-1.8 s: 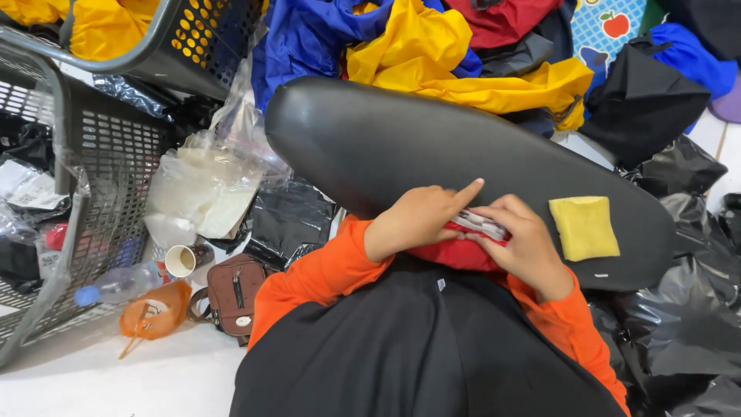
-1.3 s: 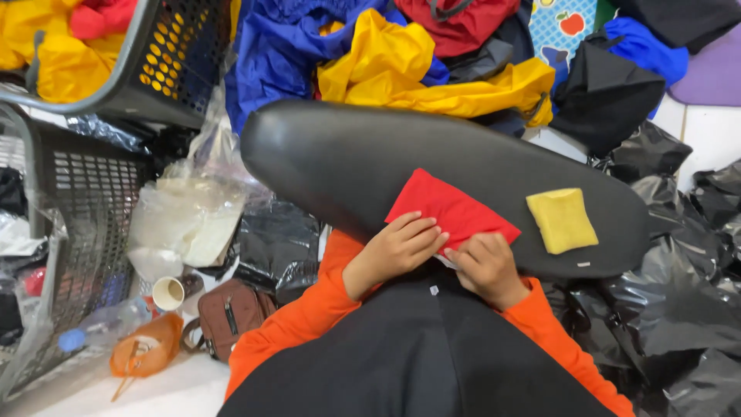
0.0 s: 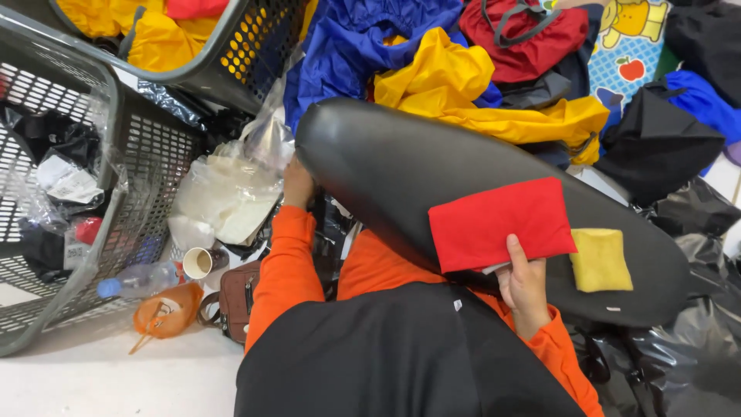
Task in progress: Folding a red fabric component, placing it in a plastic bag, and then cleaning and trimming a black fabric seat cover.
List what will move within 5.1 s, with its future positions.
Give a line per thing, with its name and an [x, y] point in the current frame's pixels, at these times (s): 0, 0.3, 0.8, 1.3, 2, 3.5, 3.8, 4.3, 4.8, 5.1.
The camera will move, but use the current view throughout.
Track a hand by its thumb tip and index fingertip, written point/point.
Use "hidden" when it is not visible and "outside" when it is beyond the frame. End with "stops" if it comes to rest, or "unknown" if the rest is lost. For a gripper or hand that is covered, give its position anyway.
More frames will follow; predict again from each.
red folded fabric: [501, 224] [499, 223] [497, 222] [496, 225] [492, 225] [634, 266] [603, 250] [588, 239] [508, 233] [516, 228]
clear plastic bag: [269, 145] [271, 149] [280, 159] [285, 176] [297, 186] [429, 181] [428, 175] [443, 180] [440, 170] [440, 172]
left hand: [308, 167]/[308, 149] [309, 175]/[309, 173] [278, 180]/[289, 167] [293, 213]/[302, 202] [313, 230]/[320, 218] [486, 239]/[485, 210] [475, 220]/[475, 208] [479, 227]/[489, 212] [504, 269]/[512, 216] [499, 275]/[509, 222]
right hand: [511, 240]/[518, 222] [509, 238]/[519, 219] [507, 237]/[519, 218] [508, 234]/[519, 216] [502, 238]/[512, 218] [626, 278]/[683, 279] [599, 264]/[651, 259] [595, 255]/[630, 245] [505, 253]/[516, 230] [524, 242]/[525, 223]

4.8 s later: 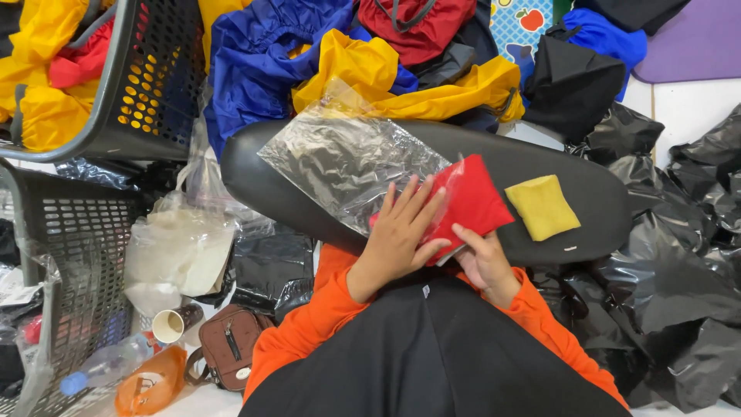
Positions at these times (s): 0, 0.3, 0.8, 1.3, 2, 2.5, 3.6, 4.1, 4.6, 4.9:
red folded fabric: [454, 206] [460, 199] [417, 211] [399, 211] [402, 237] [403, 241] [436, 233] [440, 238] [428, 210] [422, 209]
clear plastic bag: [359, 168] [362, 169] [362, 167] [348, 179] [344, 227] [345, 237] [381, 217] [393, 200] [395, 197] [388, 194]
left hand: [453, 244]/[444, 191] [452, 251]/[445, 197] [455, 250]/[449, 199] [451, 242]/[437, 191] [460, 243]/[451, 184] [402, 202]/[395, 193] [449, 180]/[444, 181] [471, 187]/[464, 191] [499, 272]/[505, 212] [489, 265]/[490, 210]
right hand: [456, 226]/[461, 201] [470, 211]/[466, 192] [455, 225]/[442, 231] [448, 210]/[441, 196] [432, 225]/[431, 202] [428, 235]/[428, 209] [457, 243]/[487, 203] [463, 239]/[483, 224] [474, 237]/[476, 228] [461, 239]/[456, 219]

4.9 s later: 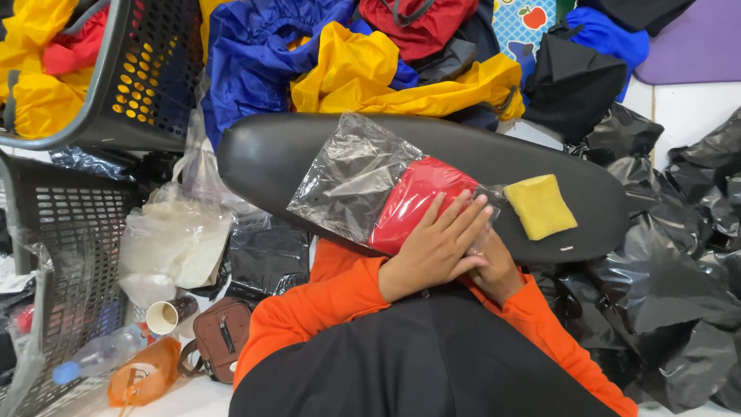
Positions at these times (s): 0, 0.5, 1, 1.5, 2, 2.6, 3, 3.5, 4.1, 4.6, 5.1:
red folded fabric: [424, 207] [413, 202] [363, 179] [356, 175] [360, 176] [362, 192] [423, 252] [428, 244] [424, 243] [427, 233] [427, 235]
clear plastic bag: [390, 191] [393, 187] [389, 188] [391, 190] [398, 195] [407, 222] [447, 231] [419, 192] [429, 192] [431, 194] [430, 223]
yellow sponge: [540, 206] [540, 206] [540, 206] [540, 206] [550, 207] [560, 209] stops
left hand: [490, 266]/[492, 210] [492, 257]/[506, 230] [492, 268]/[508, 242] [457, 242]/[463, 189] [413, 277]/[413, 229] [374, 251]/[380, 251] [369, 206]/[369, 204] [373, 199]/[376, 202] [372, 178]/[370, 168] [384, 181]/[379, 159] [388, 210]/[397, 211]
right hand: [462, 239]/[457, 219] [445, 226]/[438, 205] [426, 224]/[413, 201] [421, 235]/[403, 212] [516, 245]/[514, 234] [508, 227]/[505, 189] [485, 257]/[555, 157] [471, 219]/[486, 171] [484, 176]/[477, 173] [489, 183]/[493, 171] [508, 206]/[516, 199]

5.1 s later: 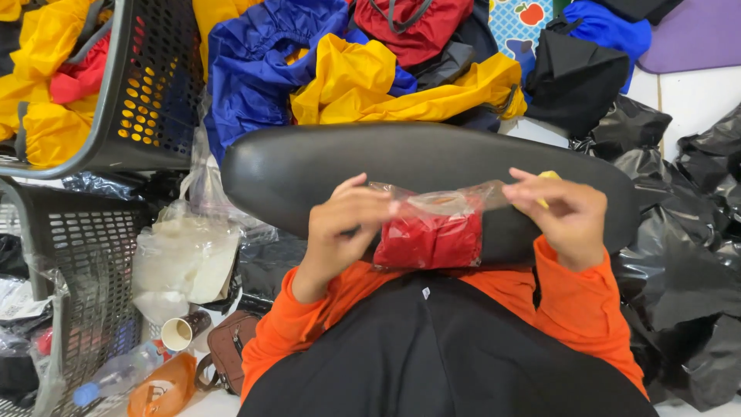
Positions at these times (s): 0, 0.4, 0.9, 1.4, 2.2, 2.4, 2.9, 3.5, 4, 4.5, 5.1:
red folded fabric: [428, 237] [432, 229] [434, 227] [431, 218] [427, 216] [427, 215] [424, 227] [428, 204] stops
clear plastic bag: [431, 225] [434, 229] [435, 225] [431, 215] [427, 214] [428, 213] [423, 222] [429, 208] [423, 206] stops
left hand: [387, 215]/[396, 215] [378, 265]/[385, 269] [439, 254]/[449, 221] [445, 251]/[445, 207] [437, 237]/[443, 196] [438, 238]/[443, 196] [394, 232]/[360, 178] [386, 254]/[401, 231] [417, 272]/[423, 259] [296, 257]/[285, 253] [303, 249]/[294, 246]
right hand: [510, 203]/[517, 196] [492, 251]/[485, 259] [497, 246]/[479, 252] [430, 249]/[439, 198] [430, 237]/[440, 189] [430, 236]/[439, 189] [453, 232]/[495, 170] [488, 247]/[457, 244] [395, 223]/[386, 191] [394, 230]/[388, 196] [398, 223]/[395, 198]

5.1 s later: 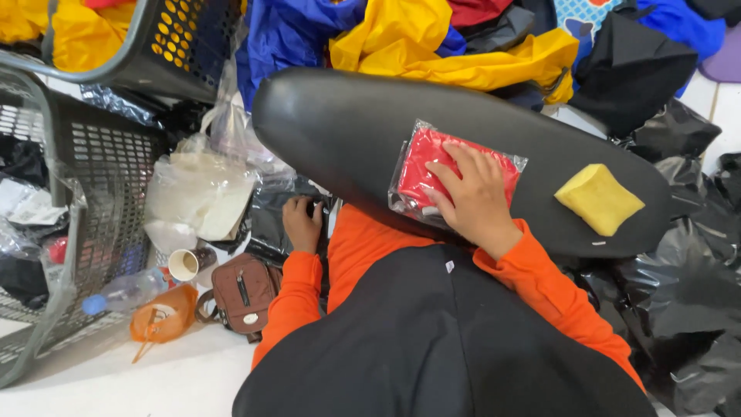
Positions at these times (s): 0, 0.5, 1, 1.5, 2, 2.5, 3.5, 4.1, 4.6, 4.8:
red folded fabric: [459, 177] [456, 173] [455, 172] [456, 171] [464, 178] [475, 201] [524, 201] [490, 197] [531, 185] [555, 184]
clear plastic bag: [456, 178] [454, 175] [453, 173] [454, 173] [464, 182] [470, 204] [524, 201] [491, 194] [531, 182] [559, 183]
black plastic mailer bag: [287, 220] [283, 219] [283, 218] [271, 214] [334, 124] [362, 132] [361, 128] [364, 128] stops
left hand: [320, 204]/[311, 200] [325, 201]/[309, 191] [287, 197]/[290, 197] [224, 203]/[248, 194] [382, 194]/[384, 204] [396, 206]/[411, 172] [426, 210]/[439, 180] [459, 189]/[447, 161] [460, 181]/[452, 146] [443, 157]/[436, 128]
right hand: [429, 189]/[430, 164] [427, 187]/[428, 161] [426, 186]/[428, 160] [428, 187]/[429, 161] [456, 189]/[456, 160] [492, 219]/[514, 154] [547, 208]/[577, 178] [557, 236]/[561, 166] [552, 210]/[571, 187] [575, 211]/[605, 181]

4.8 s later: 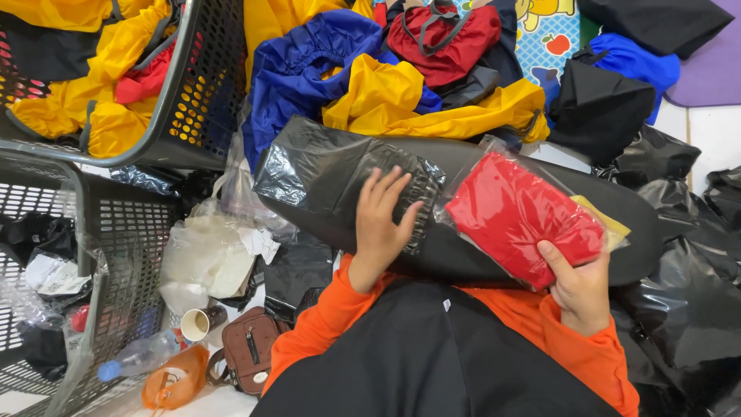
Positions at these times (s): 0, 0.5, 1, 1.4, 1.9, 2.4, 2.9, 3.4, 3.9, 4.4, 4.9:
red folded fabric: [524, 218] [550, 206] [487, 220] [472, 231] [460, 236] [467, 232] [463, 238] [453, 241] hidden hidden hidden
clear plastic bag: [528, 217] [552, 204] [488, 220] [473, 231] [462, 236] [471, 232] [468, 235] [458, 236] hidden hidden hidden
black plastic mailer bag: [347, 185] [349, 184] [346, 182] [342, 180] [353, 177] [376, 184] [385, 194] [381, 198] [379, 195] [386, 199] [435, 238]
left hand: [418, 202]/[408, 177] [402, 199]/[397, 192] [412, 208]/[402, 196] [404, 195]/[400, 196] [412, 201]/[409, 203] [431, 215]/[429, 217] [443, 226]/[440, 229] [440, 229]/[436, 231] [446, 238]/[442, 234] [409, 263]/[426, 261] [394, 250]/[400, 254]
right hand: [546, 241]/[571, 211] [566, 229]/[593, 210] [494, 237]/[516, 218] [485, 235]/[499, 221] [467, 235]/[476, 221] [455, 228]/[470, 214] [440, 232]/[452, 213] [452, 243]/[447, 233] [432, 238]/[430, 236] [459, 232]/[462, 201] [482, 282]/[484, 227]

